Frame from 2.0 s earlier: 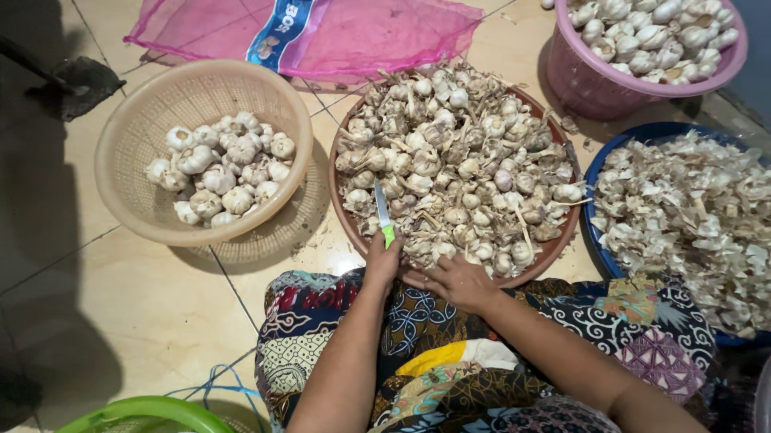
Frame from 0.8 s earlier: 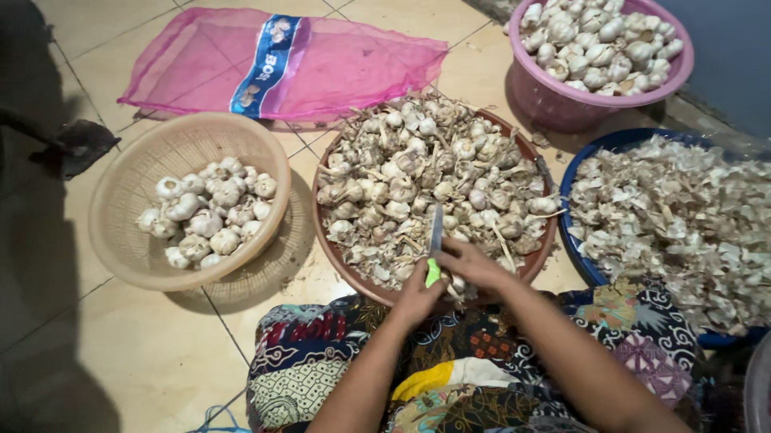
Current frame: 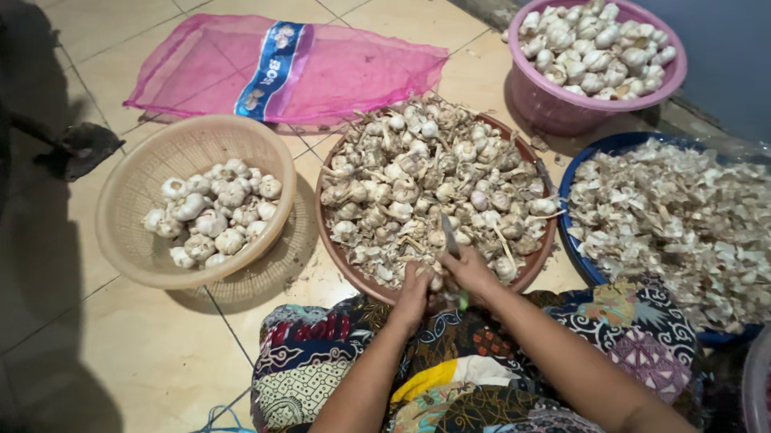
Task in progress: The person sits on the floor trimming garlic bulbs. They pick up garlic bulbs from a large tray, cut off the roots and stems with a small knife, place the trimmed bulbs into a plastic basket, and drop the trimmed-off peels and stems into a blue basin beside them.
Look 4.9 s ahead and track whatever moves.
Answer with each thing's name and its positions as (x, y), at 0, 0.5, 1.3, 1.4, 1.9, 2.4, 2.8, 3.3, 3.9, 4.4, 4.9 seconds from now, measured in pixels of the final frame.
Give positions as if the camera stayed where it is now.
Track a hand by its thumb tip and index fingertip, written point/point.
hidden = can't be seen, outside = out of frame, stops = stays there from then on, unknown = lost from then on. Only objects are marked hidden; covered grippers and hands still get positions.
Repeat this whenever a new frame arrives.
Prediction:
garlic bulb: (435, 277) (431, 276) (437, 265) (440, 265) (429, 274) (419, 266) (419, 264) (424, 280) (413, 262) (427, 269) (424, 265)
left hand: (430, 270)/(430, 268) (421, 266)/(423, 263) (432, 275)/(429, 255) (433, 272)/(429, 253) (419, 267)/(421, 269) (407, 256)/(415, 259) (419, 260)/(417, 255) (419, 259)/(420, 263) (408, 252)/(414, 254) (423, 263)/(418, 259) (433, 282)/(415, 254)
right hand: (434, 254)/(437, 261) (439, 273)/(428, 259) (447, 249)/(442, 240) (443, 250)/(432, 246) (427, 264)/(426, 260) (448, 259)/(437, 252) (446, 261)/(434, 245) (424, 268)/(427, 270) (439, 248)/(439, 245) (429, 258)/(430, 255) (428, 260)/(431, 256)

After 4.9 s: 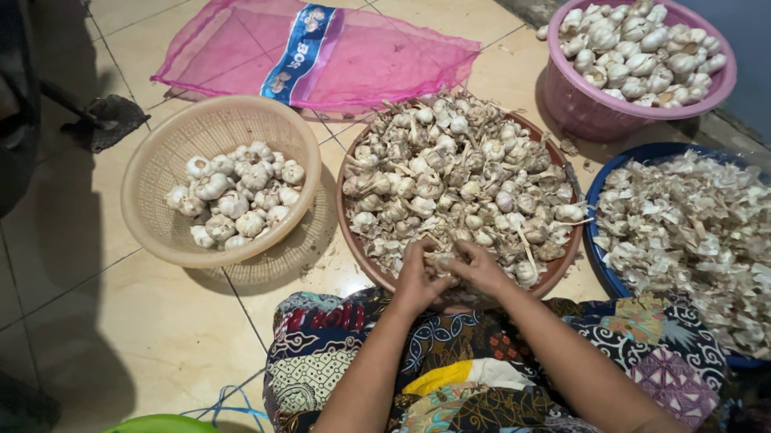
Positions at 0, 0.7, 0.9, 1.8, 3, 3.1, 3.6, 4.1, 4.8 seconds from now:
left hand: (449, 279)/(433, 250) (454, 273)/(440, 249) (448, 267)/(438, 247) (430, 250)/(430, 246) (436, 253)/(434, 244) (440, 259)/(433, 249) (440, 258)/(428, 251) (457, 269)/(438, 258) (437, 259)/(437, 247)
right hand: (445, 257)/(447, 253) (452, 242)/(447, 247) (455, 245)/(461, 237) (449, 251)/(457, 244) (447, 257)/(449, 248) (449, 248)/(452, 247) (454, 260)/(446, 247) (451, 240)/(450, 236) (448, 259)/(448, 248)

